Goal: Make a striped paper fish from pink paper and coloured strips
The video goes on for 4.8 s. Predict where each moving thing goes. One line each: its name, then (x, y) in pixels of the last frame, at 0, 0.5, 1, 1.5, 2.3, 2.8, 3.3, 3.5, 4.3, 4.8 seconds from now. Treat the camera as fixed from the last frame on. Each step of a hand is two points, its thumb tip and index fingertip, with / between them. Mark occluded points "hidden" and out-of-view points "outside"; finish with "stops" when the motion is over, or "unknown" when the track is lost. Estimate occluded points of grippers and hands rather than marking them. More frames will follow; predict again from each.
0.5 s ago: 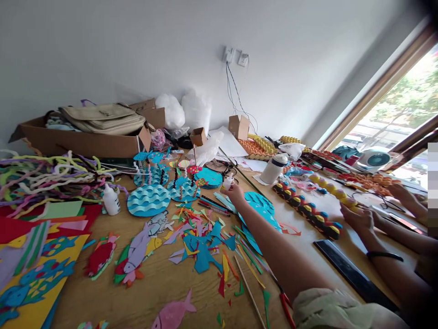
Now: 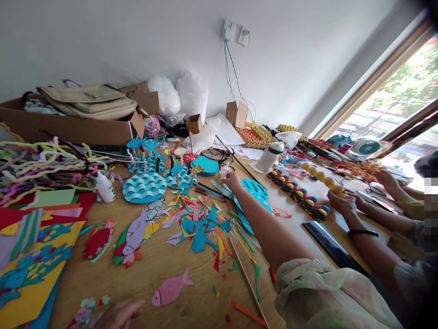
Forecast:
green paper strip: hidden hidden hidden hidden hidden hidden (188, 297) (182, 312) (176, 323) (164, 307)
right hand: (222, 175)/(224, 172) (249, 226)/(245, 226) (261, 254)/(254, 252) (245, 222)/(247, 221) (245, 222)/(246, 218) (250, 223)/(248, 225) (197, 327)/outside outside (184, 325)/outside (174, 321)/outside

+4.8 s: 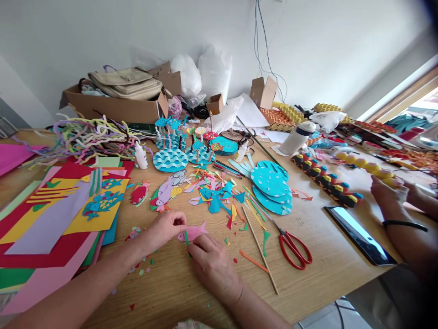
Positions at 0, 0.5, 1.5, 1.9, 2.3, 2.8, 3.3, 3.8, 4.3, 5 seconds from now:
green paper strip: (187, 240) (186, 240) (186, 239) (186, 240) (189, 240) (208, 229) (202, 234) (196, 241) (198, 246) (188, 241)
left hand: (187, 228)/(184, 231) (183, 227)/(183, 231) (183, 225)/(183, 231) (181, 225)/(183, 231) (185, 227)/(184, 230) (189, 223)/(196, 229) (190, 229)/(184, 235) (191, 229)/(186, 234) (194, 229)/(186, 235) (182, 228)/(182, 232)
right hand: (195, 249)/(190, 258) (192, 250)/(190, 259) (192, 250)/(190, 258) (192, 249)/(190, 256) (196, 248)/(187, 252) (214, 230)/(215, 231) (215, 234)/(216, 238) (200, 249)/(201, 251) (208, 249)/(196, 249) (191, 252)/(188, 258)

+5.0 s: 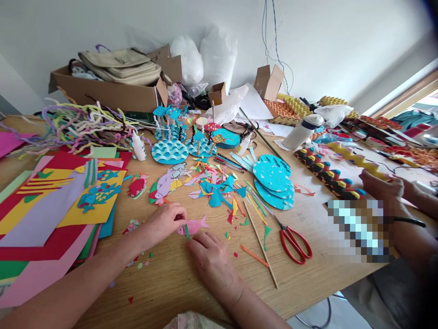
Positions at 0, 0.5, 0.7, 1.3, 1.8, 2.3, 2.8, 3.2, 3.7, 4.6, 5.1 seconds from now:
wooden skewer: (261, 243) (261, 243) (261, 243) (261, 243) (261, 243) (261, 243) (261, 243) (261, 243) (261, 243) (261, 243) (270, 233)
left hand: (182, 222)/(182, 226) (181, 220)/(181, 226) (180, 220)/(180, 226) (180, 219)/(181, 226) (180, 219)/(181, 226) (181, 219)/(182, 226) (180, 219)/(181, 226) (180, 219)/(182, 225) (180, 216)/(183, 223) (177, 263)/(193, 263) (176, 268)/(195, 268)
right hand: (192, 246)/(188, 252) (190, 246)/(189, 253) (189, 245)/(187, 251) (190, 246)/(187, 251) (191, 246)/(188, 252) (190, 246)/(188, 253) (191, 247)/(188, 253) (190, 247)/(188, 252) (186, 270)/(191, 267) (288, 234)/(285, 238) (272, 233)/(268, 239)

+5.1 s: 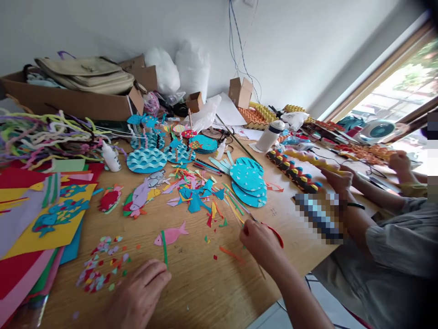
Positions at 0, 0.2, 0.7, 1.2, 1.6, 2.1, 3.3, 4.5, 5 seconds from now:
wooden skewer: (245, 230) (258, 212) (184, 219) (180, 214) (172, 205) (176, 215) (252, 213) (259, 230) (259, 230)
left hand: (151, 281)/(173, 278) (147, 276)/(168, 266) (158, 277)/(168, 259) (159, 276)/(169, 260) (159, 275)/(169, 260) (160, 274)/(169, 261) (149, 287)/(163, 276) (194, 223)/(193, 229) (191, 217)/(185, 227)
right hand: (247, 231)/(244, 236) (255, 217)/(256, 214) (172, 230)/(167, 235) (165, 231)/(163, 237) (164, 221)/(162, 225) (164, 228)/(161, 235) (258, 229)/(258, 232) (200, 270)/(203, 268) (194, 245)/(183, 245)

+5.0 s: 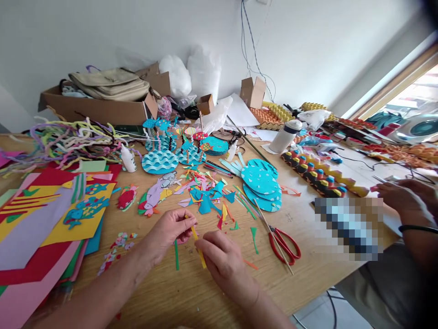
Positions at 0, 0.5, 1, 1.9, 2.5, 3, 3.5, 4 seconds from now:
yellow paper strip: (199, 248) (185, 245) (180, 242) (180, 244) (179, 244) (179, 244) (179, 250) (178, 248)
left hand: (202, 218)/(196, 228) (182, 227)/(181, 231) (175, 225)/(175, 230) (175, 227)/(174, 231) (174, 227)/(174, 231) (173, 227)/(174, 231) (172, 225)/(175, 229) (171, 220)/(176, 226)
right hand: (205, 247)/(194, 245) (190, 253)/(185, 259) (183, 256)/(183, 263) (182, 259)/(182, 264) (181, 262)/(183, 265) (182, 261)/(182, 266) (171, 282)/(179, 269) (244, 235)/(242, 240)

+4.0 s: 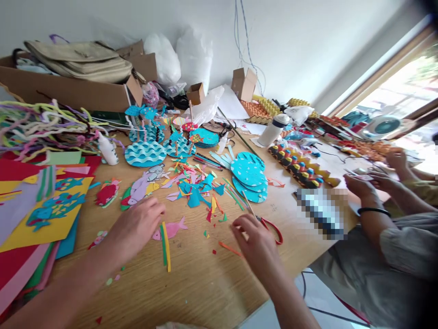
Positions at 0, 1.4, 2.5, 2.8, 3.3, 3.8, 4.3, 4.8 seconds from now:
wooden skewer: (252, 212) (183, 217) (169, 196) (171, 195) (179, 216) (175, 204) (177, 210) (179, 210)
left hand: (159, 215)/(164, 221) (161, 268)/(175, 255) (158, 267)/(173, 255) (157, 266)/(171, 256) (157, 267)/(173, 256) (153, 266)/(170, 259) (135, 241)/(159, 228) (155, 229)/(170, 221)
right hand: (233, 226)/(231, 231) (171, 227)/(166, 233) (164, 214)/(163, 221) (164, 211)/(163, 217) (167, 228)/(164, 235) (164, 217)/(161, 224) (168, 222)/(164, 230) (164, 225)/(160, 232)

